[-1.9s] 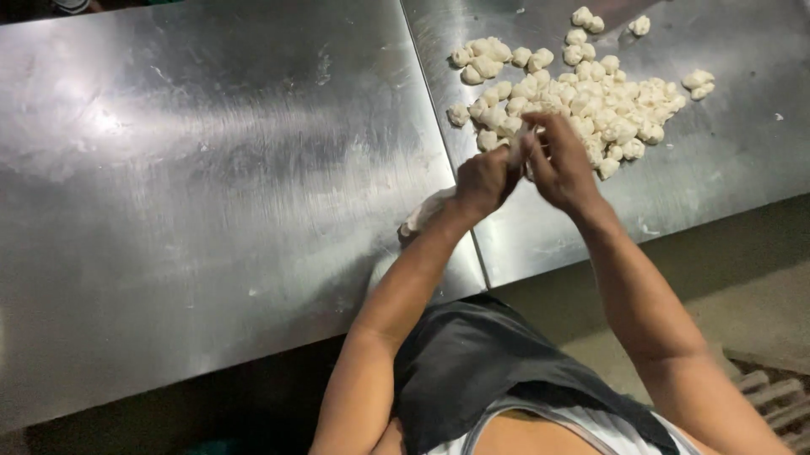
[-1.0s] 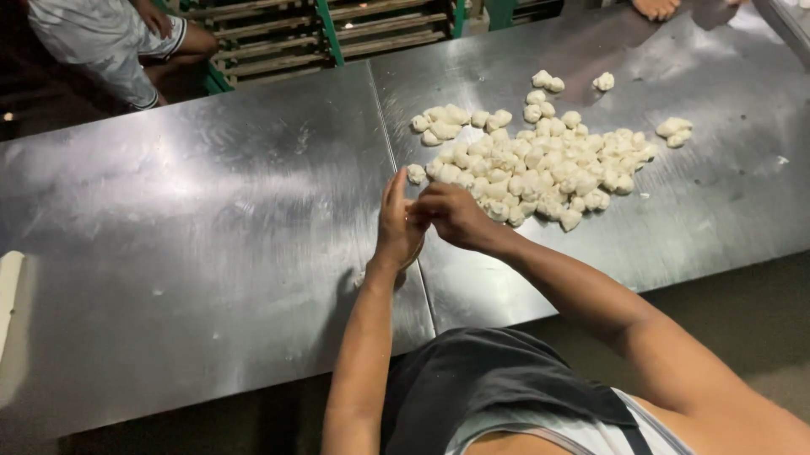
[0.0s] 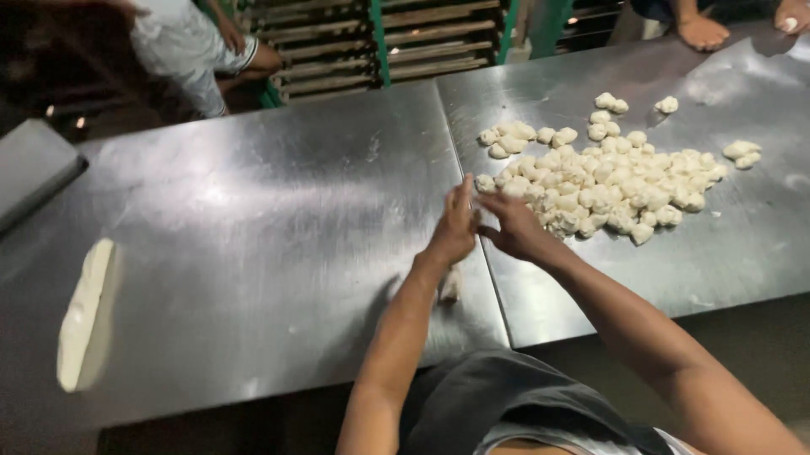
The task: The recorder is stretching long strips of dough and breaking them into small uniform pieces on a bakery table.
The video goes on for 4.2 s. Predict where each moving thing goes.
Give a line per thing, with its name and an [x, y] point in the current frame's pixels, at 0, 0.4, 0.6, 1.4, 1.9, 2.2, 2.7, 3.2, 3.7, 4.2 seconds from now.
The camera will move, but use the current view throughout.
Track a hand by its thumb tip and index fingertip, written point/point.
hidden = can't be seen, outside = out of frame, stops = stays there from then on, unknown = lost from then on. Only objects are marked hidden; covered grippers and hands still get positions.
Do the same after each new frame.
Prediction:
short white dough strip: [452, 268] [438, 261] [476, 247] [469, 271] [519, 220] [518, 221] [477, 232] [507, 239] [457, 240] [508, 208]
left hand: [463, 223]/[457, 181] [517, 224]/[508, 229] [515, 219]/[509, 220] [474, 236]/[468, 230] [534, 220]/[528, 216] [534, 206]/[530, 206] [477, 218]/[473, 181] [537, 221]/[533, 221] [478, 232]/[472, 218] [518, 215]/[511, 215]
right hand: [478, 229]/[472, 204] [505, 207]/[504, 198] [515, 194]/[520, 208] [523, 284]/[524, 279] [539, 191]/[534, 185] [541, 177]/[543, 191] [487, 224]/[482, 211] [535, 190]/[530, 193] [521, 259]/[526, 260] [529, 186]/[524, 182]

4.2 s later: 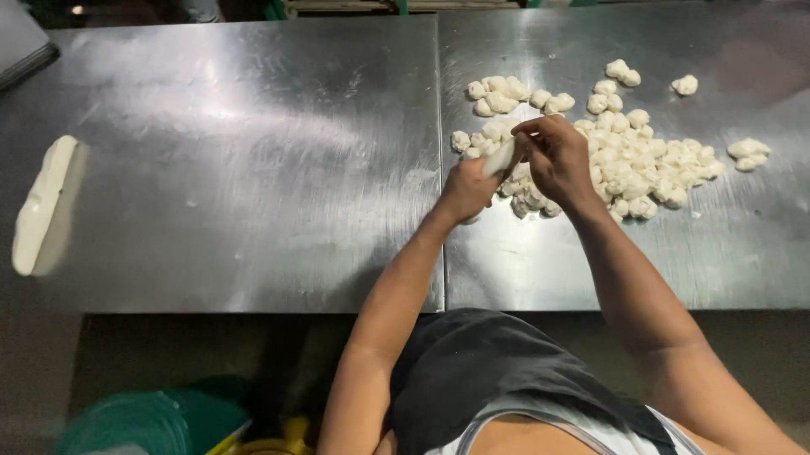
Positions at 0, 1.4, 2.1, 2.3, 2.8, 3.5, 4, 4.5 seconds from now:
short white dough strip: [494, 164] [509, 182] [401, 261] [395, 269] [393, 233] [399, 237] [453, 205] [526, 198]
left hand: [504, 173]/[499, 173] [532, 176]/[528, 182] [444, 290]/[419, 258] [430, 292]/[423, 262] [421, 212]/[397, 194] [403, 223]/[387, 197] [459, 217]/[450, 214] [544, 196]/[540, 199]
right hand: [516, 144]/[512, 139] [543, 155]/[540, 166] [531, 216]/[530, 191] [557, 252]/[557, 236] [442, 244]/[436, 216] [428, 240]/[430, 237] [471, 184]/[471, 178] [555, 174]/[554, 189]

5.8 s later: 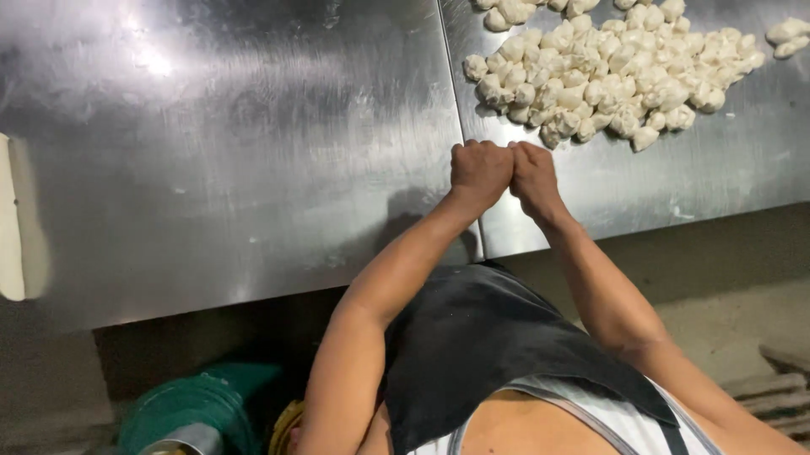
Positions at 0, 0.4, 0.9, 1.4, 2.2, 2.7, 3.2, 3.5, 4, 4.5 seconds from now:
long thick white dough strip: [8, 217] [8, 217] [8, 217] [8, 217] [8, 217] outside [27, 165] [361, 180] [340, 167] [389, 166]
left hand: [498, 157]/[494, 163] [476, 191]/[459, 172] [418, 250]/[411, 237] [310, 290]/[311, 285] [108, 262]/[104, 261] [63, 234]/[2, 238] [132, 184]/[129, 178] [321, 206]/[317, 192] [319, 219]/[312, 191] [386, 125]/[357, 93]
right hand: [516, 141]/[515, 161] [492, 205]/[492, 185] [472, 240]/[470, 230] [347, 256]/[348, 250] [116, 176]/[96, 153] [50, 145]/[26, 139] [225, 157]/[213, 141] [475, 179]/[475, 164] [507, 208]/[511, 183] [475, 248]/[480, 226]

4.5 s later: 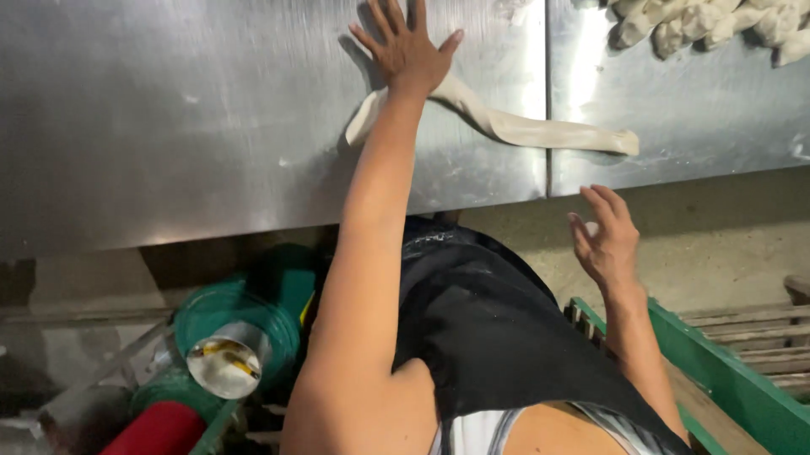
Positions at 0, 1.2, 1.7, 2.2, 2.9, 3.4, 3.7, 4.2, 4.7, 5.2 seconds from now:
long thick white dough strip: [481, 116] [504, 125] [525, 135] [544, 147] [571, 172] [464, 135] [461, 134] [510, 143] [484, 150] [467, 145]
left hand: [459, 48]/[421, 1] [533, 175]/[530, 117] [547, 176]/[523, 129] [722, 135]/[717, 79] [659, 167]/[670, 152] [587, 90]/[571, 98] [574, 84]/[573, 61] [640, 148]/[623, 144] [633, 131]/[623, 133] [582, 92]/[624, 17]
right hand: [571, 214]/[582, 188] [630, 161]/[646, 140] [699, 178]/[713, 146] [803, 207]/[779, 212] [719, 147]/[722, 123] [630, 214]/[625, 217] outside [698, 123]/[702, 113] [677, 105]/[661, 126] [605, 112]/[631, 78]

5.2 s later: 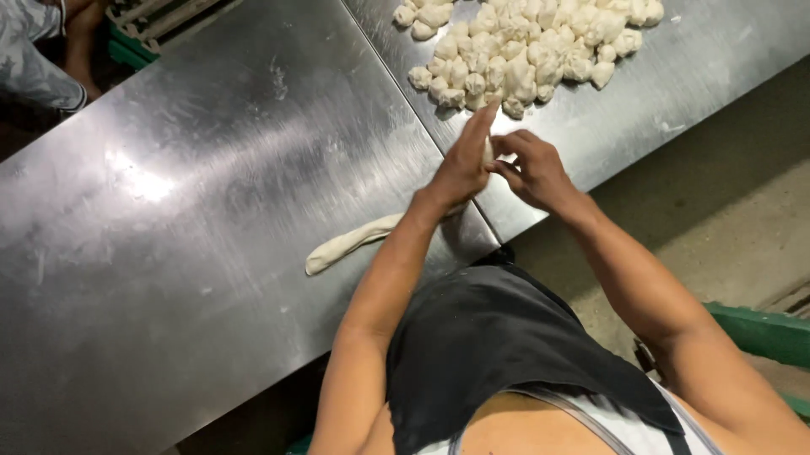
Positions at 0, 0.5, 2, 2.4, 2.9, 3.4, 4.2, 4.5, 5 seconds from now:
long thick white dough strip: [399, 222] [420, 210] [378, 223] [396, 213] [369, 214] [401, 202] [387, 211] [395, 207] [360, 216]
left hand: [482, 156]/[481, 102] [537, 153]/[533, 158] [455, 150]/[458, 118] [497, 151]/[492, 153] [436, 143]/[436, 144] [489, 157]/[483, 155] [461, 161]/[465, 119] [473, 161]/[469, 165] [416, 158]/[412, 146]
right hand: [493, 166]/[497, 139] [546, 124]/[542, 136] [487, 164]/[486, 141] [501, 129]/[499, 118] [475, 206]/[480, 207] [504, 125]/[501, 117] [470, 165]/[470, 143] [478, 130]/[476, 128] [459, 212]/[455, 210]

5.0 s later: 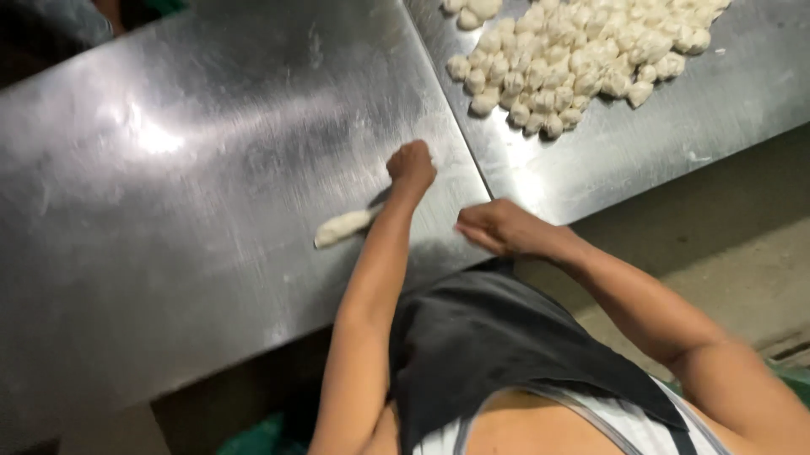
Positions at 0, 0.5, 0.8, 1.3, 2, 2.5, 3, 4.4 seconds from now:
long thick white dough strip: [370, 217] [400, 212] [395, 213] [384, 215] [438, 201] [505, 196] [531, 193] [476, 167]
left hand: [431, 165]/[428, 152] [471, 176]/[463, 175] [476, 169]/[473, 173] [443, 186]/[449, 141] [553, 129]/[536, 122] [488, 149]/[491, 126] [588, 155]/[582, 155] [532, 135]/[531, 139]
right hand: [470, 221]/[466, 219] [481, 153]/[475, 142] [484, 141]/[486, 158] [455, 190]/[458, 166] [551, 71]/[551, 87] [553, 182]/[547, 167] [608, 122]/[598, 117] [556, 152]/[553, 165]

